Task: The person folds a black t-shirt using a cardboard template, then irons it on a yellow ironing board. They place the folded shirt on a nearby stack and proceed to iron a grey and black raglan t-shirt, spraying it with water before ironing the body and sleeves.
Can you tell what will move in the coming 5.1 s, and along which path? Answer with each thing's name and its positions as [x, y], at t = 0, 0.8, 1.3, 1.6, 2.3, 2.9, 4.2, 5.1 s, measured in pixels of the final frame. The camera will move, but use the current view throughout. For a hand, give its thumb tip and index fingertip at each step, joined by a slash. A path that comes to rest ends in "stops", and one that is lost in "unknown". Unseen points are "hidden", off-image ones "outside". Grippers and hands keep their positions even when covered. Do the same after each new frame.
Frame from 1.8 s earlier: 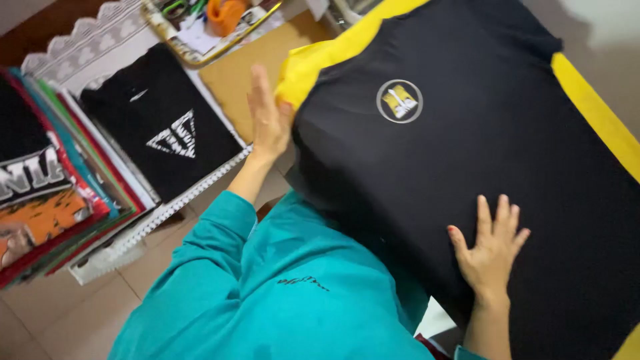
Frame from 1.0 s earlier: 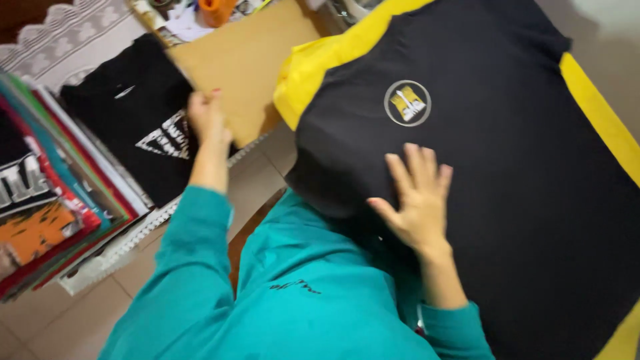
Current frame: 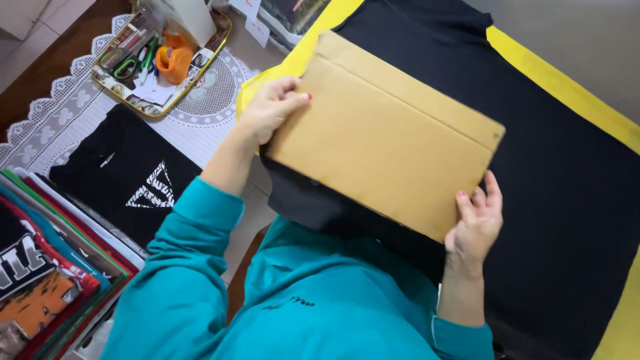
black t-shirt with white and yellow print: [490, 175] [490, 175] [490, 175] [490, 175] [494, 203] [457, 219] [524, 195] [508, 192]
brown cardboard folding template: [385, 138] [391, 137] [390, 134] [394, 132] [366, 73] stops
left hand: [307, 99]/[309, 85] [288, 129]/[286, 121] [290, 130]/[281, 111] [294, 130]/[284, 108] [290, 146]/[281, 137] [250, 224]/[265, 192] [448, 187]/[460, 188] [361, 168]/[384, 147]
right hand: [459, 194]/[487, 171] [450, 193]/[473, 174] [439, 192]/[472, 175] [439, 191]/[473, 174] outside outside [547, 270]/[603, 262] [557, 253]/[590, 237]

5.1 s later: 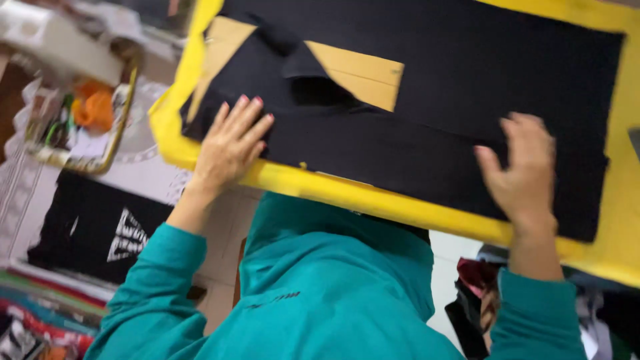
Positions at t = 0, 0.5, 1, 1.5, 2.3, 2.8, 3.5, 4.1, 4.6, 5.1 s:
black t-shirt with white and yellow print: [410, 110] [380, 116] [370, 113] [359, 122] [403, 115] [416, 101] [436, 103] [439, 122] [447, 116] [428, 112]
left hand: [263, 149]/[272, 119] [213, 128]/[186, 109] [189, 127]/[172, 114] [191, 133]/[174, 114] [187, 135]/[193, 127] [347, 152]/[362, 107] outside outside outside [251, 84]/[260, 68]
right hand: [481, 150]/[505, 121] [349, 56]/[349, 24] [310, 25]/[317, 4] [299, 1]/outside [371, 170]/[365, 166] [346, 169]/[358, 119] [556, 89]/[582, 53] [601, 70]/[605, 64] outside [595, 148]/[600, 142]

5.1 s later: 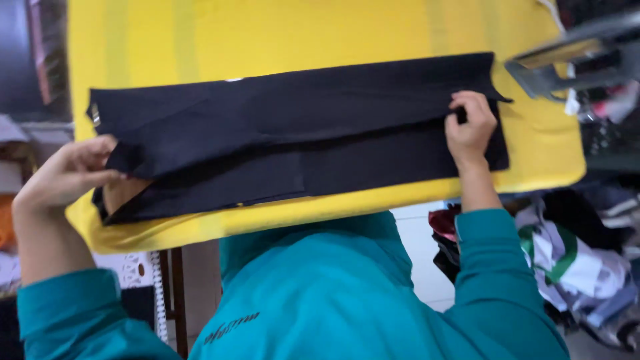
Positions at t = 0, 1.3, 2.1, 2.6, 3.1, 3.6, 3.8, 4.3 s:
black t-shirt with white and yellow print: [305, 135] [304, 158] [281, 174] [286, 171] [302, 147] [314, 153] [319, 148] [313, 137]
left hand: [118, 176]/[120, 157] [133, 197]/[128, 191] [152, 266]/[147, 265] [167, 197]/[170, 184] [138, 120]/[134, 82] [139, 119]/[138, 104] [142, 116]/[148, 116] [276, 161]/[268, 105]
right hand: [459, 112]/[459, 106] [275, 190]/[261, 140] [260, 230]/[234, 212] [221, 217]/[229, 217] [275, 126]/[263, 116] [277, 148]/[282, 98] [282, 151]/[277, 114] [268, 157]/[280, 98]

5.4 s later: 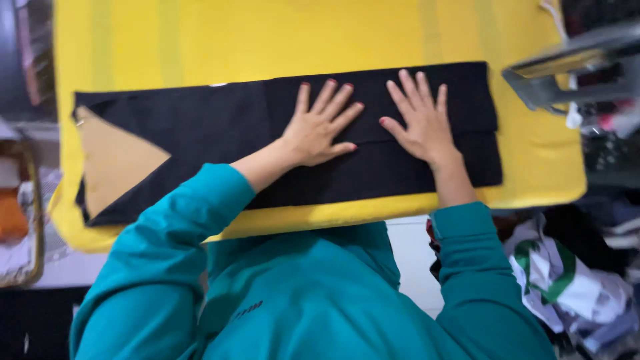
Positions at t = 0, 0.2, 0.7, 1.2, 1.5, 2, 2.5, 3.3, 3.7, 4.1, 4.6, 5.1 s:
black t-shirt with white and yellow print: [295, 140] [290, 148] [300, 152] [300, 151] [299, 151] [300, 150] [300, 152] [300, 153] [302, 151] [306, 144] [303, 143] [300, 148]
brown cardboard folding template: [118, 160] [118, 160] [117, 174] [122, 177] [116, 180] [125, 172] [128, 170] [117, 165] [88, 173] [78, 201] [65, 238] [55, 267]
left hand: [352, 146]/[355, 101] [304, 160]/[299, 115] [92, 171]/[75, 170] [100, 171]/[68, 164] [90, 171]/[75, 159] [98, 128]/[77, 116] [97, 131]/[82, 115] [66, 133]/[54, 126] [43, 162]/[45, 157] unknown
right hand: [390, 118]/[403, 77] [404, 117]/[418, 82] [403, 127]/[417, 95] [406, 128]/[417, 97] [406, 129]/[419, 98] [407, 129]/[421, 99] [407, 129]/[420, 99] [408, 128]/[422, 97] [410, 126]/[423, 96] [413, 122]/[426, 92] [412, 121]/[426, 91] [407, 124]/[421, 94]

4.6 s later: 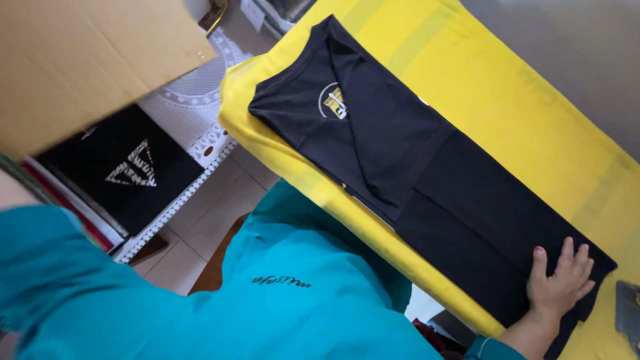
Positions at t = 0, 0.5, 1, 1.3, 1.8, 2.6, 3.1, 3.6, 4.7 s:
black t-shirt with white and yellow print: [425, 180] [420, 181] [415, 191] [427, 183] [428, 189] [448, 193] [369, 140] [370, 126] [367, 124]
brown cardboard folding template: [220, 84] [187, 94] [212, 81] stops
right hand: [537, 250]/[570, 240] [531, 249]/[563, 238] [528, 264]/[561, 254] [546, 259]/[580, 251] [568, 297]/[594, 323] unknown

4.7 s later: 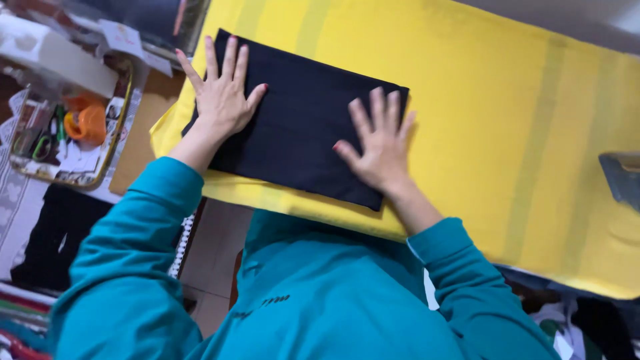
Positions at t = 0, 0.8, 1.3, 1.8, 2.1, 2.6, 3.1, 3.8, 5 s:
black t-shirt with white and yellow print: [300, 120] [316, 133] [404, 27] [447, 97] [434, 126] [442, 123] stops
grey clothes iron: [622, 178] [622, 178] [622, 178] [622, 178] [622, 178] outside [498, 135] [500, 87] [421, 82]
left hand: [273, 88]/[250, 46] [391, 101]/[394, 90] outside [359, 137]/[368, 141] [342, 193]/[346, 194] [458, 214]/[484, 176] [457, 100]/[446, 45] [446, 67]/[438, 21] [367, 112]/[363, 78]
right hand: [336, 147]/[356, 102] [377, 201]/[386, 183] [570, 15]/[573, 19] [501, 195]/[494, 189] [505, 236]/[498, 228] outside [524, 101]/[552, 102] [503, 55]/[544, 47] [407, 65]/[441, 50]

